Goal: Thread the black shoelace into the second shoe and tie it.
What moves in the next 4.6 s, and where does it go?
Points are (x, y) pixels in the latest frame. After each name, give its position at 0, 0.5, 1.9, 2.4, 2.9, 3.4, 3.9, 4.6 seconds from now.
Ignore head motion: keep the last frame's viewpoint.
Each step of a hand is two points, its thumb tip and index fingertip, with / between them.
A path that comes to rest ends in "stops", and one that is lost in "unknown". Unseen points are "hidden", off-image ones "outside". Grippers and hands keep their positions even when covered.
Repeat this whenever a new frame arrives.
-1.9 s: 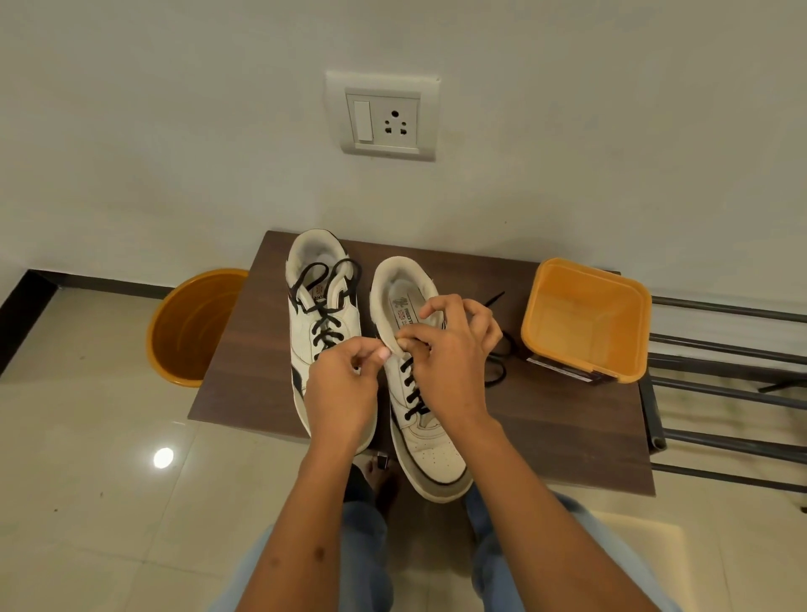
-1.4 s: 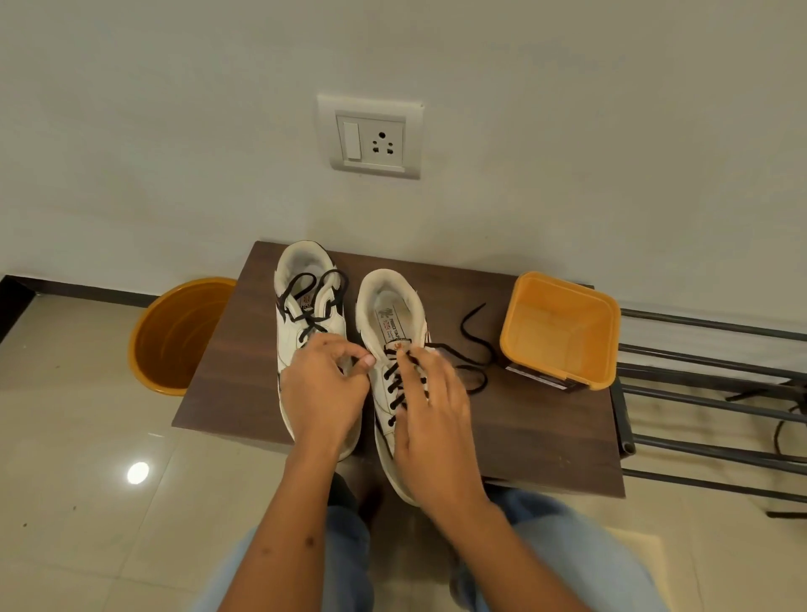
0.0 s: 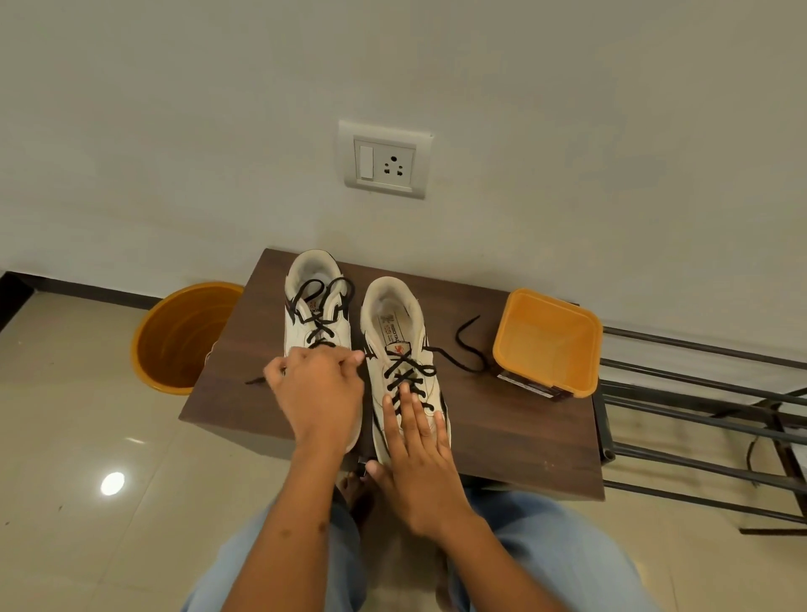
black shoelace: (406, 368) (404, 368) (413, 372) (406, 382) (396, 380) stops
left hand: (348, 351)/(352, 352) (378, 364)/(379, 366) (396, 360)/(412, 373) (408, 351)/(410, 331) (377, 351)/(371, 331) (374, 346)/(377, 332) (377, 347)/(377, 340) (375, 346)/(377, 340)
right hand: (370, 455)/(389, 392) (362, 456)/(392, 390) (502, 344)/(505, 342) (405, 372)/(395, 360) (400, 339)/(398, 334) (397, 345)/(391, 340) (394, 346)/(392, 323) (390, 344)/(391, 316)

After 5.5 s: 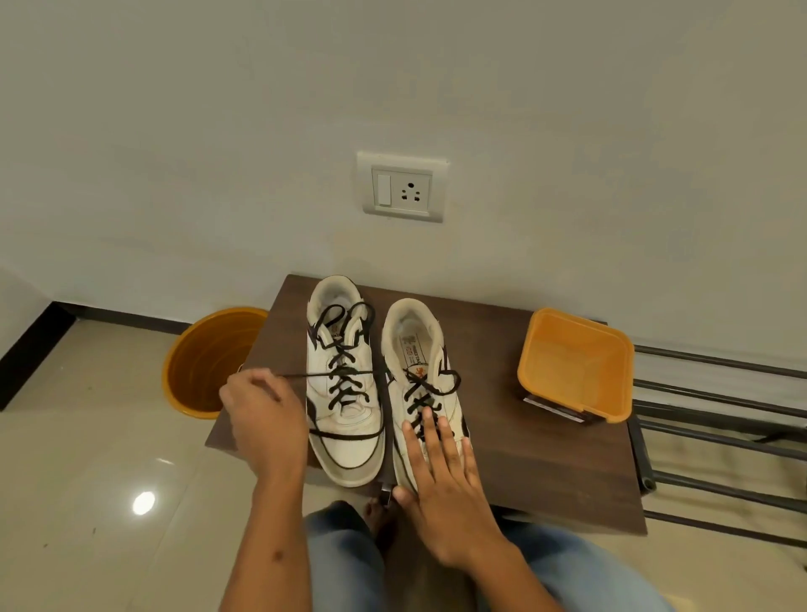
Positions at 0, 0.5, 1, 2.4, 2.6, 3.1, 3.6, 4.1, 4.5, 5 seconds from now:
black shoelace: (420, 390) (422, 389) (422, 387) (420, 406) (422, 406) (428, 410) (422, 403) (424, 408) (423, 397) (434, 397)
left hand: (270, 379)/(262, 374) (381, 368)/(390, 373) (309, 374)/(305, 361) (427, 411)/(433, 404) (401, 392)/(410, 385) (426, 416)/(429, 406) (363, 376)/(366, 375) (420, 386)/(428, 381) (345, 355)/(352, 360) (445, 395)/(456, 358)
right hand: (399, 489)/(413, 425) (396, 492)/(413, 431) (399, 485)/(408, 419) (428, 443)/(409, 449) (457, 427)/(446, 443) (445, 419)/(438, 401) (464, 417)/(455, 411) (415, 397)/(410, 371) (451, 396)/(447, 405) (457, 368)/(464, 360)

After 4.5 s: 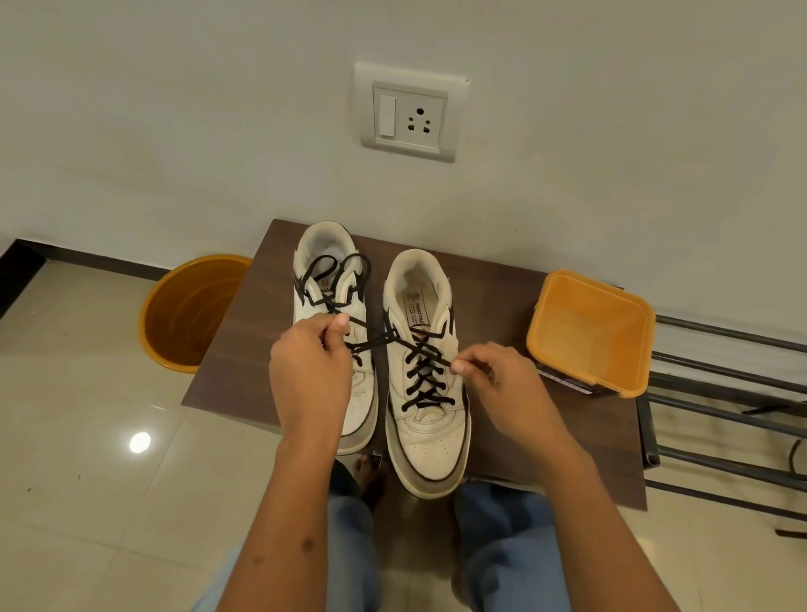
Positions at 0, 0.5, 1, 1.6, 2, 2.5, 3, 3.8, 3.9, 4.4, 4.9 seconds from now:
white sneaker with black trim: (424, 371) (424, 371) (427, 371) (428, 375) (436, 373) (434, 386) stops
black shoelace: (422, 363) (435, 364) (430, 367) (431, 382) (439, 372) (436, 389) (428, 387) (424, 378) (425, 380) (424, 378) (434, 374)
left hand: (336, 313)/(343, 320) (448, 362)/(462, 322) (425, 319)/(424, 299) (424, 323)/(424, 312) (433, 327)/(430, 279) (428, 334)/(438, 281) (417, 332)/(425, 279) (406, 322)/(390, 313) (406, 326)/(390, 318) (402, 330)/(397, 319) (420, 326)/(413, 308)
right hand: (453, 363)/(448, 372) (462, 333)/(471, 325) (459, 324)/(451, 320) (434, 324)/(439, 333) (457, 325)/(448, 326) (448, 336)/(440, 334) (447, 342)/(440, 335) (476, 333)/(476, 322) (445, 347)/(443, 345) (452, 342)/(449, 333) (478, 342)/(473, 351)

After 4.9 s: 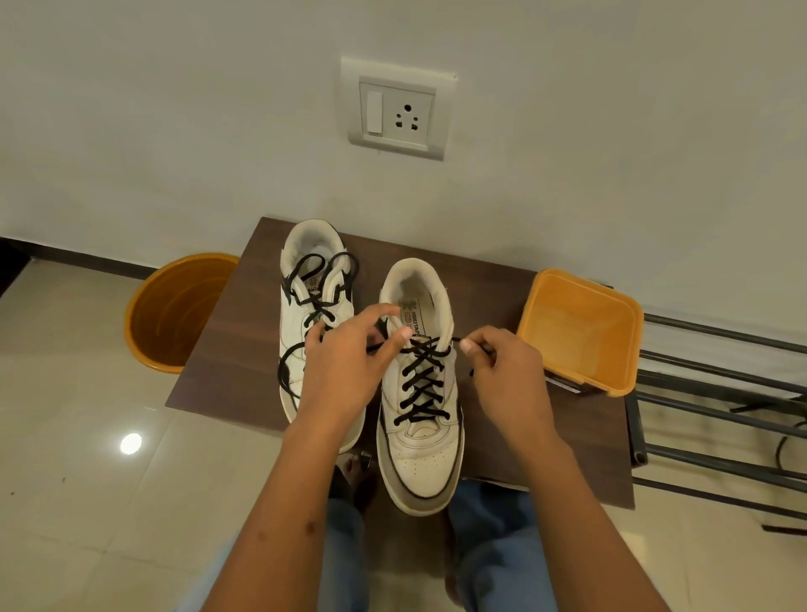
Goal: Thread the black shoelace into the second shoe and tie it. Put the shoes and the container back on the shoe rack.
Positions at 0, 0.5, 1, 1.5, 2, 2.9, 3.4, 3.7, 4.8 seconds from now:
white sneaker with black trim: (420, 384) (420, 384) (420, 384) (420, 384) (420, 384) (420, 384) (416, 384) (417, 379) (317, 322)
white sneaker with black trim: (318, 322) (318, 322) (318, 322) (318, 322) (318, 322) (318, 322) (330, 362) (335, 374) (381, 378)
black shoelace: (422, 375) (416, 363) (419, 357) (420, 346) (425, 354) (785, 365) stops
left hand: (408, 326)/(401, 307) (382, 371)/(396, 372) (384, 410)/(384, 405) (436, 398)/(441, 384) (363, 366)/(375, 350) (322, 321)/(344, 304) (289, 314)/(338, 320) (326, 300)/(359, 281) (339, 361)/(320, 361)
right hand: (466, 342)/(462, 351) (474, 392)/(472, 401) (509, 411)/(505, 422) (425, 420)/(429, 403) (409, 289)/(408, 292) (445, 327)/(446, 304) (412, 448)/(445, 384) (421, 440)/(448, 380) (463, 406)/(464, 394)

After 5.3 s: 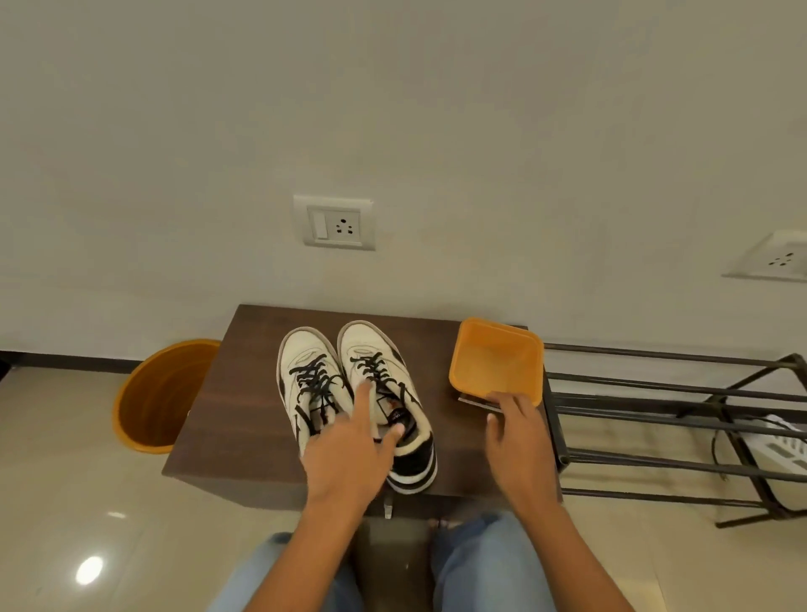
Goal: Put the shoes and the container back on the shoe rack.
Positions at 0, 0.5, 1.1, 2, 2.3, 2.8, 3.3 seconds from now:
white sneaker with black trim: (315, 391) (323, 390) (637, 331) (644, 377) stops
white sneaker with black trim: (386, 399) (393, 389) (742, 380) (704, 408) stops
square orange container: (497, 363) (500, 361) outside (784, 395) (792, 421) (772, 396) (785, 385)
left hand: (402, 419)/(367, 377) (400, 472)/(398, 451) (784, 409)/(754, 398) (705, 450)/(703, 432) (660, 423)/(669, 425) (659, 420)/(667, 419) (641, 441)/(655, 443)
right hand: (492, 414)/(490, 394) (514, 433)/(498, 416) outside/(805, 450) outside/(799, 409) (764, 447)/(773, 448) (745, 390)/(738, 372) (738, 455)/(740, 469)

